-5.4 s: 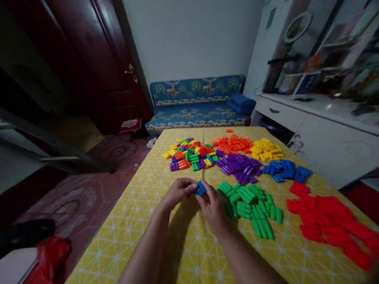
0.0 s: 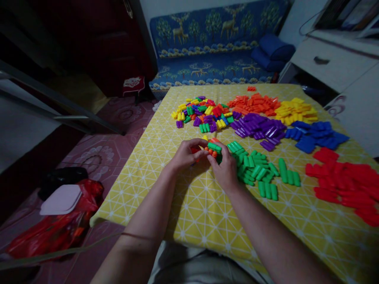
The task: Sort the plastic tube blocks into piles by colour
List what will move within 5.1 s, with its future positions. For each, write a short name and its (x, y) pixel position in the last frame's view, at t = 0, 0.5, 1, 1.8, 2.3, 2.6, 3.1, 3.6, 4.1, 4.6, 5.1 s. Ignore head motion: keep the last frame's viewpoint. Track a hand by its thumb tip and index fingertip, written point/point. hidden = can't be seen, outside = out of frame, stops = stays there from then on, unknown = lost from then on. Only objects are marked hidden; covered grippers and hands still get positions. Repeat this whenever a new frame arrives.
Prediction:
orange tube block: (216, 141) (216, 141) (216, 141) (212, 146) (199, 155) (197, 158) (206, 157) (259, 92) hidden hidden hidden
orange tube block: (211, 153) (204, 158) (204, 158) (204, 158) (203, 161) (203, 162) (202, 165) (251, 103) hidden hidden hidden
orange tube block: hidden hidden (202, 150) (200, 147) (187, 134) (188, 135) (188, 135) (188, 136) (190, 134) (183, 130) (197, 134)
yellow tube block: (205, 138) (205, 138) (205, 138) (205, 138) (205, 138) (205, 138) (205, 138) (205, 138) (193, 133) (244, 145) (264, 146)
left hand: (210, 153)/(209, 146) (201, 149)/(206, 147) (200, 146)/(203, 145) (201, 151)/(205, 143) (189, 135)/(189, 134) (190, 136)/(189, 135) (190, 136)/(190, 135) (189, 136)/(190, 136) (190, 135)/(192, 134) (184, 131)/(185, 132) (197, 135)/(198, 139)
right hand: (209, 154)/(213, 142) (213, 153)/(208, 147) (285, 154)/(279, 154) (213, 147)/(209, 143) (196, 156)/(195, 149) (195, 159)/(195, 156) (206, 162)/(199, 157) (250, 98)/(257, 90) (197, 143)/(198, 132) (236, 155)/(243, 144) (255, 155)/(259, 146)

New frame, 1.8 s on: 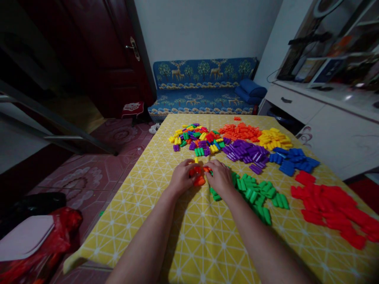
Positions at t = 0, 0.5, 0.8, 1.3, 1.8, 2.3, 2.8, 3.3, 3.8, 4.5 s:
orange tube block: (207, 170) (195, 178) (193, 182) (201, 181) (243, 124) hidden hidden hidden hidden hidden
orange tube block: (200, 181) (199, 184) (199, 186) (199, 190) (238, 132) hidden hidden hidden hidden hidden
orange tube block: (196, 170) (184, 158) (185, 159) (184, 159) (184, 160) (187, 158) (181, 155) (194, 159) (214, 174) (227, 177)
orange tube block: hidden hidden hidden hidden hidden (186, 171) (181, 170) (188, 178) (202, 188) (200, 184)
yellow tube block: (197, 160) (197, 160) (197, 160) (197, 160) (197, 160) (192, 161) (234, 172) (251, 173) (277, 129) hidden
left hand: (197, 175)/(201, 167) (185, 159)/(186, 158) (186, 160)/(185, 159) (186, 160)/(186, 159) (186, 160)/(186, 159) (187, 160)/(189, 159) (182, 156)/(183, 156) (194, 161)/(195, 164) (214, 174)/(216, 180) (201, 162)/(214, 168)
right hand: (208, 171)/(204, 167) (192, 180)/(192, 172) (191, 183)/(191, 180) (201, 186)/(195, 181) (236, 128)/(241, 122) (193, 167)/(194, 157) (229, 179)/(234, 169) (245, 179)/(248, 171) (270, 133)/(279, 127) (220, 176)/(216, 172)

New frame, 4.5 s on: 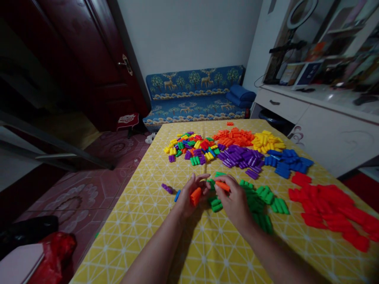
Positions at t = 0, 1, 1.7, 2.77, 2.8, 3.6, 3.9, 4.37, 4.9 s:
orange tube block: (223, 186) (234, 132) hidden hidden hidden hidden hidden hidden hidden
purple tube block: hidden hidden hidden (221, 146) (221, 146) hidden hidden (224, 150) (227, 155)
left hand: (195, 173)/(209, 178) (203, 179)/(206, 176) (202, 165)/(207, 163) (213, 157)/(211, 154) (215, 155)/(213, 153) (232, 149)/(227, 149) (234, 149)/(228, 148) (228, 150)/(225, 149) (225, 154)/(226, 153)
right hand: (216, 185)/(211, 182) (226, 136)/(232, 131) (207, 189)/(204, 182) (207, 190)/(203, 184) (206, 190)/(203, 184) (209, 187)/(208, 178) (209, 186)/(208, 177) (208, 187)/(205, 179) (207, 186)/(203, 181)

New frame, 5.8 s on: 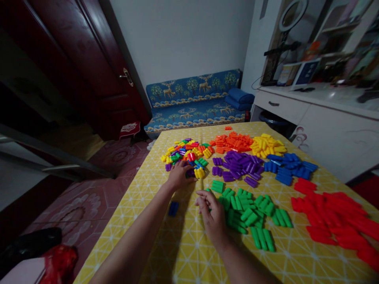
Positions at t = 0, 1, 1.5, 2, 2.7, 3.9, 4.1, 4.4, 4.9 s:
purple tube block: hidden (164, 179) (189, 199) hidden hidden hidden hidden hidden hidden
purple tube block: hidden hidden (181, 213) (188, 202) (200, 195) hidden hidden hidden hidden
yellow tube block: (200, 173) (200, 173) (200, 173) (200, 173) (200, 173) (214, 167) (216, 166) (261, 138) hidden
left hand: (196, 180)/(193, 167) (170, 177)/(169, 173) (187, 190)/(195, 191) (200, 198)/(198, 186) (197, 196)/(197, 188) (189, 191)/(191, 184) (189, 191)/(192, 185) (190, 192)/(194, 186) (184, 190)/(189, 186)
right hand: (200, 198)/(196, 195) (198, 198)/(195, 197) (194, 202)/(192, 191) (246, 176)/(247, 171) (200, 200)/(197, 185) (201, 183)/(195, 178) (219, 168)/(214, 162) (259, 143)/(261, 134) (196, 211)/(191, 195)

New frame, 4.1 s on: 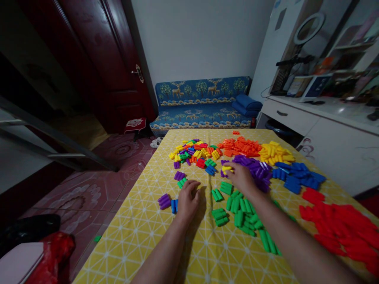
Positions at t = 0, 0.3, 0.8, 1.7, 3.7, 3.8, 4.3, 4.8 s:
yellow tube block: (227, 168) (272, 145) hidden hidden hidden hidden hidden hidden
left hand: (199, 190)/(202, 185) (199, 191)/(203, 185) (194, 188)/(199, 184) (210, 170)/(215, 165) (211, 187)/(210, 183) (212, 187)/(211, 182) (195, 185)/(195, 175) (185, 186)/(187, 177)
right hand: (229, 170)/(224, 164) (269, 149)/(272, 141) (206, 209)/(202, 194) (216, 199)/(212, 187) (262, 179)/(267, 167) (235, 188)/(235, 173) (228, 195)/(223, 188) (227, 198)/(219, 193)

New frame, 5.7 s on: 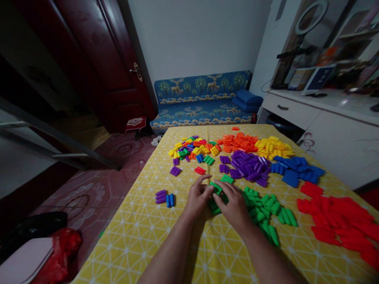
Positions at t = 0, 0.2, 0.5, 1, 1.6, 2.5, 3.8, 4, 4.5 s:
blue tube block: (171, 200) (171, 200) (171, 200) (171, 200) (171, 200) (171, 200) (171, 200) (173, 194) (178, 182)
red tube block: (200, 170) (200, 170) (200, 170) (198, 169) (195, 166) (220, 189) hidden hidden hidden
left hand: (216, 186)/(212, 177) (214, 184)/(212, 176) (202, 182)/(207, 175) (199, 183)/(202, 174) (202, 180)/(200, 168) (214, 190)/(213, 191) (197, 175)/(197, 172) (176, 179)/(179, 176) (183, 183)/(184, 181)
right hand: (217, 193)/(213, 181) (220, 191)/(216, 183) (223, 188)/(222, 188) (222, 188)/(220, 188) (220, 189)/(218, 188) (217, 191)/(218, 175) (198, 206)/(201, 190) (200, 202)/(203, 186) (202, 198)/(205, 185)

